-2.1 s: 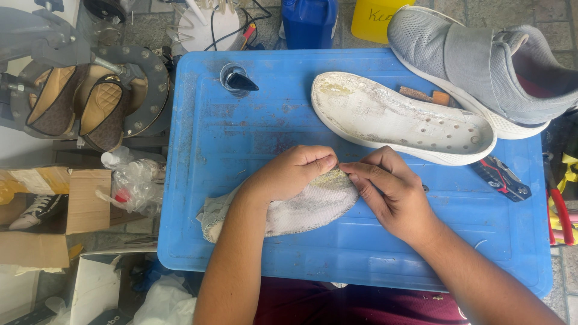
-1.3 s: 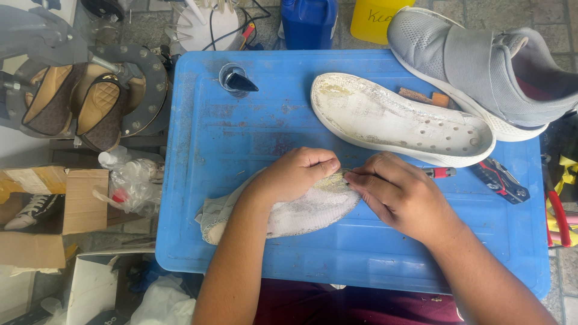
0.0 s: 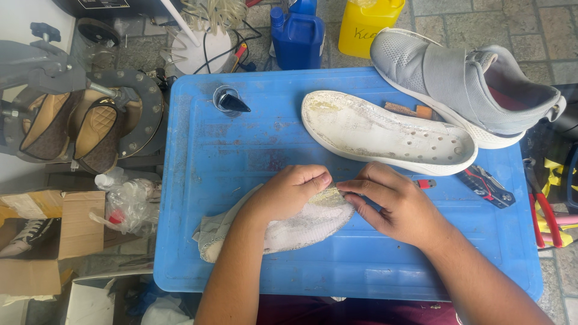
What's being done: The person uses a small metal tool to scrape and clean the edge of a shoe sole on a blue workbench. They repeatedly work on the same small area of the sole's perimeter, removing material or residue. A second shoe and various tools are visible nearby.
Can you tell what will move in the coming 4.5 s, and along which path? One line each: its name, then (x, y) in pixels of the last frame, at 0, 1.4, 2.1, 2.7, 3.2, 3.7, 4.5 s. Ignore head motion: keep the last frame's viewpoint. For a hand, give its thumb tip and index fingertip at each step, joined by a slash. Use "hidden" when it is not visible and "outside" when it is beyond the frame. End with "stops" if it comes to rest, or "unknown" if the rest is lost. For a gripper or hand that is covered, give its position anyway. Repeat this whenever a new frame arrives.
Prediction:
slim metal utility knife: (387, 186) (373, 189) (377, 197) (398, 178) (392, 181) (390, 184) (397, 188)
left hand: (329, 179)/(327, 188) (327, 173)/(326, 184) (330, 174)/(328, 184) (332, 177)/(330, 186) (344, 187)/(341, 182) (341, 182)/(334, 182) (337, 203)/(338, 183)
right hand: (351, 204)/(340, 188) (344, 190)/(342, 176) (348, 187)/(345, 175) (380, 170)/(373, 163) (369, 179)/(370, 168) (365, 183)/(375, 177) (372, 192)/(372, 180)

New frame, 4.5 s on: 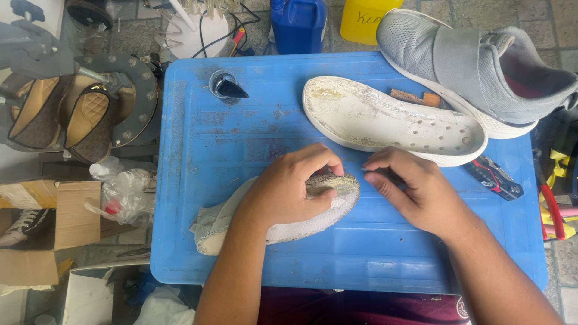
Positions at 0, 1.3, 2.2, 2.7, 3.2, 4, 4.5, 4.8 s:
slim metal utility knife: (396, 178) (382, 186) (380, 182) (380, 183) (380, 185) (377, 191) (379, 191) (380, 188)
left hand: (333, 194)/(335, 174) (328, 176)/(335, 168) (330, 173)/(333, 166) (328, 174)/(332, 168) (329, 174)/(333, 169) (330, 175)/(331, 170) (333, 174)/(333, 164) (333, 172)/(330, 165)
right hand: (370, 182)/(369, 170) (350, 194)/(346, 184) (346, 196)/(341, 187) (346, 194)/(342, 186) (346, 193)/(340, 181) (347, 201)/(338, 187) (348, 197)/(340, 183) (351, 195)/(343, 181)

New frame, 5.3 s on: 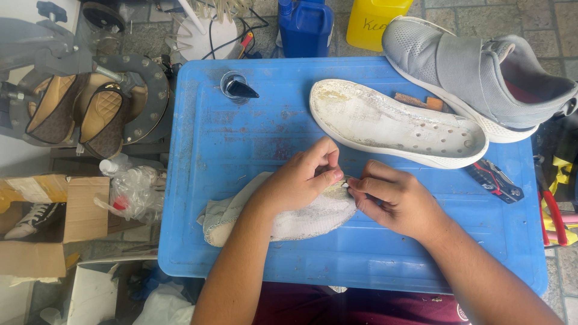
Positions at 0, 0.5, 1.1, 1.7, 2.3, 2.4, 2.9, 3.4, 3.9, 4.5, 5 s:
slim metal utility knife: (384, 191) (400, 188) (398, 192) (389, 192) (392, 185) (393, 184) (390, 182) (386, 184) stops
left hand: (343, 173)/(331, 166) (337, 175)/(326, 169) (337, 179)/(339, 181) (338, 177)/(341, 179) (338, 175)/(340, 176) (338, 174)/(342, 176) (336, 174)/(340, 174) stops
right hand: (355, 198)/(349, 185) (372, 197)/(368, 187) (360, 206)/(345, 194) (351, 202)/(342, 187) (355, 201)/(341, 188) (357, 199)/(343, 187) (351, 199)/(336, 186) (349, 203)/(336, 184) (354, 195)/(344, 180) (347, 197)/(341, 182) (355, 200)/(343, 181)

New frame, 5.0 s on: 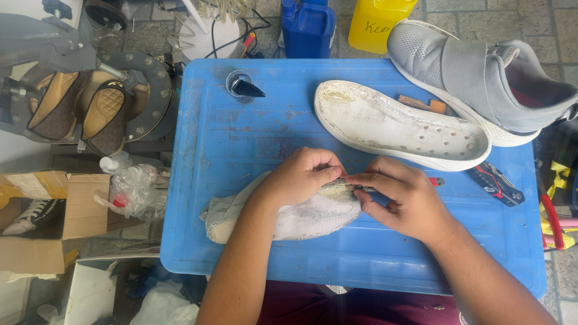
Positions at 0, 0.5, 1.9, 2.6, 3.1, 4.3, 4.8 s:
slim metal utility knife: (392, 185) (391, 187) (390, 193) (400, 174) (388, 173) (373, 184) (369, 185)
left hand: (340, 173)/(343, 176) (340, 173)/(342, 176) (337, 170)/(342, 174) (343, 187)/(346, 173) (336, 194)/(330, 162) (337, 181)/(323, 170) (337, 181)/(323, 172)
right hand: (361, 199)/(350, 180) (352, 198)/(345, 180) (349, 191)/(344, 177) (381, 162)/(380, 152) (372, 172)/(373, 154) (354, 178)/(355, 162) (351, 180)/(352, 164)

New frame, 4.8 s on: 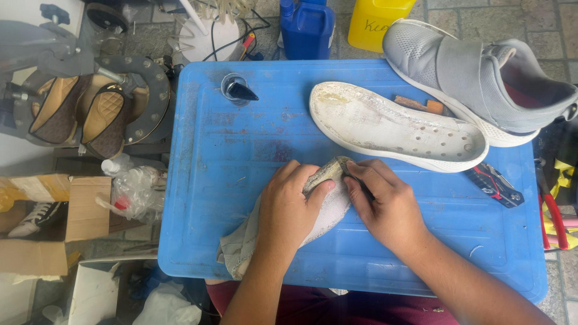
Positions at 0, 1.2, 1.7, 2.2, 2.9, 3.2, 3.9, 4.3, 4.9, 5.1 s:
right hand: (347, 183)/(348, 167) (342, 192)/(339, 176) (343, 187)/(343, 173) (345, 188)/(343, 175) (342, 190)/(345, 176) (345, 188)/(348, 176) (342, 191)/(344, 178) (345, 188)/(349, 175) (350, 183)/(354, 171) (343, 189)/(348, 177)

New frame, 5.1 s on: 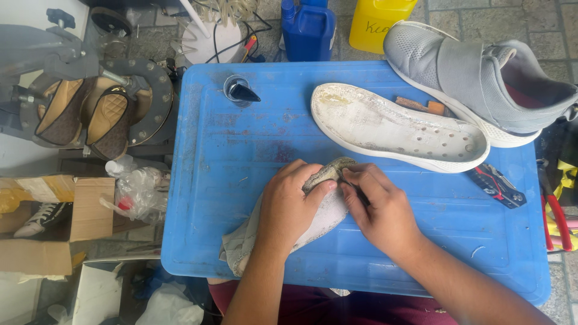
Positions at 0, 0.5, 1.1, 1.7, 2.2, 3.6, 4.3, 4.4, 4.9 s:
slim metal utility knife: (362, 195) (358, 198) (362, 194) (389, 181) (382, 192) stops
left hand: (334, 184)/(321, 171) (333, 183)/(321, 170) (334, 182)/(322, 169) (340, 191)/(335, 170) (341, 186)/(336, 185) (343, 171)/(336, 171) (352, 182)/(344, 179) (351, 180)/(345, 178) (347, 172)/(339, 165)
right hand: (343, 188)/(347, 176) (340, 192)/(341, 178) (344, 186)/(347, 175) (355, 184)/(359, 157) (348, 187)/(347, 174) (347, 187)/(343, 172) (350, 183)/(349, 170) (351, 184)/(350, 171) (347, 185)/(345, 174)

